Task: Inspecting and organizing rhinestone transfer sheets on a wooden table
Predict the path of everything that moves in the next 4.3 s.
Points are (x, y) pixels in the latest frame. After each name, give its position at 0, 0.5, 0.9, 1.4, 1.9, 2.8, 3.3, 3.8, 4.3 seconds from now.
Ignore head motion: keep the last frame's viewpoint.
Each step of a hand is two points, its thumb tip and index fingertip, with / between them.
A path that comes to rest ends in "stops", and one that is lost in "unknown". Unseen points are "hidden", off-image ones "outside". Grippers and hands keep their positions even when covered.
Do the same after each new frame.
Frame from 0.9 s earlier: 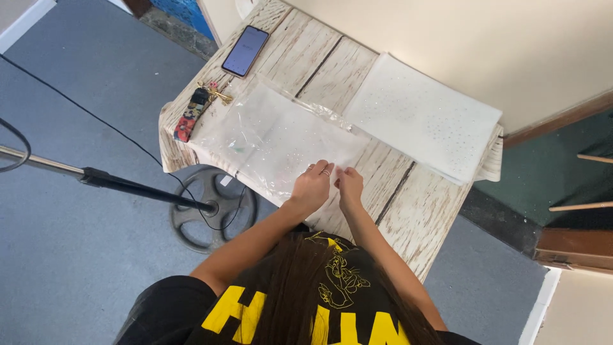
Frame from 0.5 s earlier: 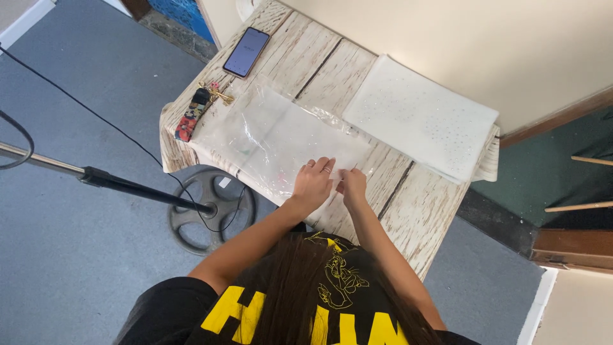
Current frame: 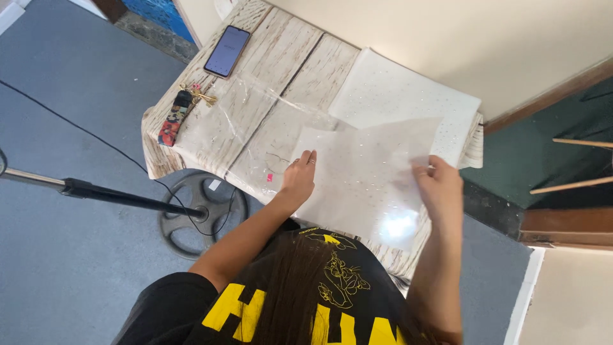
white rhinestone transfer sheet with green mark: (366, 180) (485, 145) (453, 130) (410, 111) (399, 119) (403, 108) stops
clear plastic sleeve: (257, 142) (261, 146) (261, 146) (261, 146) (261, 146) (261, 146) (262, 145) (265, 131) (272, 136)
left hand: (304, 176)/(312, 156) (335, 135)/(351, 154) (347, 140)/(353, 137) (340, 99)/(335, 96) (339, 101)/(336, 98) (341, 115)/(337, 94) (311, 182)/(315, 169) (312, 165)/(315, 146) (350, 124)/(337, 102)
right hand: (416, 170)/(413, 166) (560, 121)/(554, 105) (560, 113)/(561, 111) (482, 128)/(488, 130) (451, 130)/(458, 132) (449, 143)/(464, 143) (335, 189)/(338, 172) (342, 181)/(341, 175) (448, 151)/(468, 150)

